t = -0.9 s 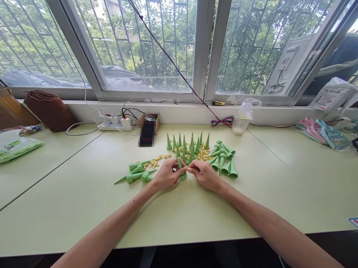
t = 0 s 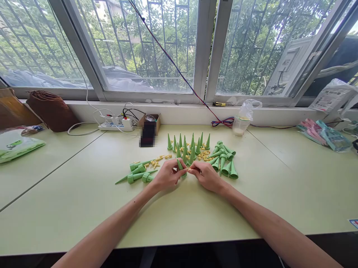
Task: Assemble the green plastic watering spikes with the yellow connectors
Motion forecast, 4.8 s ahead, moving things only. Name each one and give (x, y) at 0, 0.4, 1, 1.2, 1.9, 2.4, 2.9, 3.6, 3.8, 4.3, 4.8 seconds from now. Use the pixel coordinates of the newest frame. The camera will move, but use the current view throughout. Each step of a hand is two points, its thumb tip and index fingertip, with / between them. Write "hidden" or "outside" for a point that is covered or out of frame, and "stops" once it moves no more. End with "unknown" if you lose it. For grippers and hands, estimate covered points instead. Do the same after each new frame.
green plastic watering spike: (181, 168) (179, 164) (176, 167) (176, 167) (177, 169) (177, 171) (178, 172) (187, 174) (188, 174) (194, 169) (195, 162)
left hand: (189, 169)/(185, 172) (189, 167)/(190, 165) (190, 169)/(189, 169) (190, 168)/(189, 170) (191, 171)/(188, 172) (192, 171)/(188, 173) (190, 171)/(187, 174) (193, 177)/(192, 177) (194, 178)/(195, 178) (191, 174)/(192, 175) (199, 188)/(187, 191)
right hand: (189, 169)/(191, 174) (193, 164)/(192, 167) (192, 167)/(191, 169) (193, 167)/(193, 170) (191, 167)/(193, 172) (191, 168)/(194, 173) (190, 168)/(194, 175) (191, 167)/(192, 167) (190, 168)/(192, 170) (200, 159)/(202, 165) (202, 154)/(204, 161)

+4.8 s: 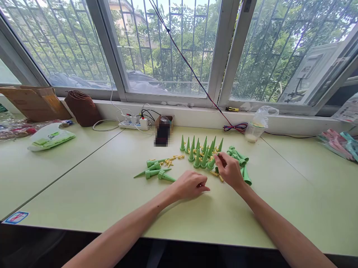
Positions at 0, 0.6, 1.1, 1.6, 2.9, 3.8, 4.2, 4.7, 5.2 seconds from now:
green plastic watering spike: (166, 176) (166, 176) (166, 176) hidden (188, 165) (189, 167) (190, 168) (193, 170) (196, 174)
left hand: (210, 189)/(199, 190) (212, 189)/(206, 192) (202, 182)/(208, 181) (188, 175)/(183, 182) (189, 170)/(179, 169) (190, 172)/(190, 166) (191, 172)/(192, 167) (193, 176)/(190, 176) (194, 181)/(191, 182)
right hand: (215, 156)/(216, 163) (213, 156)/(213, 156) (215, 160)/(218, 168) (210, 163)/(217, 176) (201, 170)/(211, 180) stops

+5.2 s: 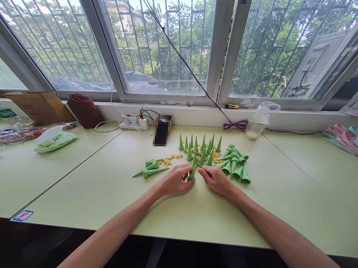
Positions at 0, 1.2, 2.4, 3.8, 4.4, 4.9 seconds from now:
green plastic watering spike: (192, 173) (199, 194) (186, 172) (185, 163) stops
small yellow connector: hidden (165, 161) hidden (196, 177) (195, 174) (196, 172)
left hand: (191, 180)/(188, 181) (197, 201)/(193, 199) (190, 177)/(189, 174) (189, 159)/(188, 162) stops
right hand: (199, 170)/(207, 180) (168, 162)/(166, 163) (194, 179)/(188, 180) (196, 170)/(199, 179) (196, 170)/(195, 175) (198, 168)/(197, 174)

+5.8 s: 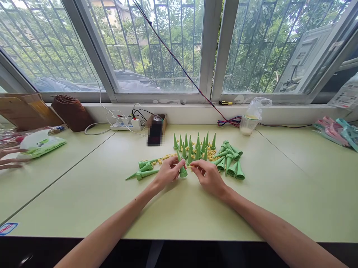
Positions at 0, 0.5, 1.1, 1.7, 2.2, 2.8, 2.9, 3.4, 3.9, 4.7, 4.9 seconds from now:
left hand: (186, 160)/(184, 168) (187, 160)/(183, 168) (188, 161)/(185, 169) (188, 162)/(185, 169) (189, 163)/(186, 170) (189, 164)/(186, 170) (189, 164)/(186, 170) (189, 162)/(185, 169) (189, 165)/(186, 171) (190, 169)/(189, 170) (190, 173)/(190, 169)
right hand: (192, 167)/(189, 168) (191, 170)/(188, 171) (190, 171)/(187, 171) (190, 171)/(188, 173) (190, 172)/(190, 176) (190, 171)/(192, 177) (190, 170)/(191, 176) (188, 173)/(189, 173) (189, 174)/(190, 175) (191, 170)/(193, 178) (192, 170)/(193, 178)

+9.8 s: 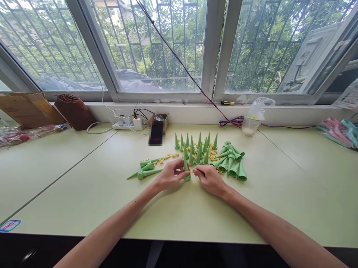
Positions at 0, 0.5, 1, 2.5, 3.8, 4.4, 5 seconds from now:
right hand: (194, 169)/(197, 179) (192, 170)/(192, 171) (192, 171)/(193, 175) (193, 172)/(195, 176) (193, 167)/(197, 176) (194, 168)/(193, 173) (195, 167)/(198, 177)

